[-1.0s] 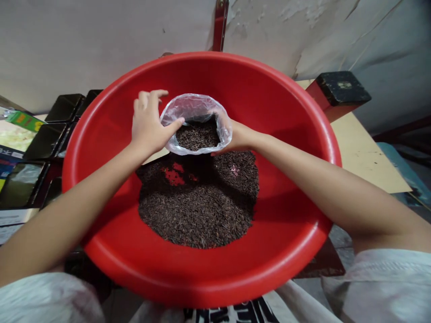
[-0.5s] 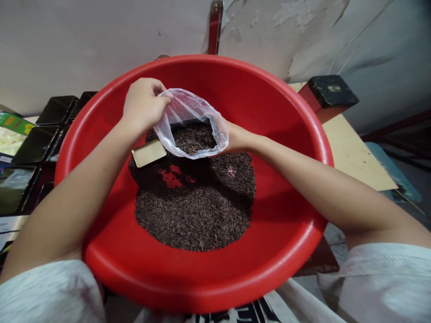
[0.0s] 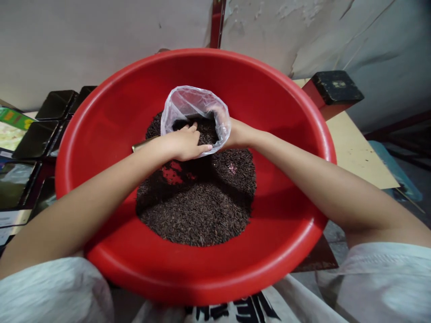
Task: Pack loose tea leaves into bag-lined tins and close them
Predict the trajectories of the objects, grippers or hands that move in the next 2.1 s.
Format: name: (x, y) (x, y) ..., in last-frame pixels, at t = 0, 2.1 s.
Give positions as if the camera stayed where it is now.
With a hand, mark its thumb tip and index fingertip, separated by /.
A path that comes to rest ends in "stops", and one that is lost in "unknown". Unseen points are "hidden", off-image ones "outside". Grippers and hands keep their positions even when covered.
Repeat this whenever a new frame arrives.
left hand: (206, 146)/(197, 135) (216, 197)/(212, 195)

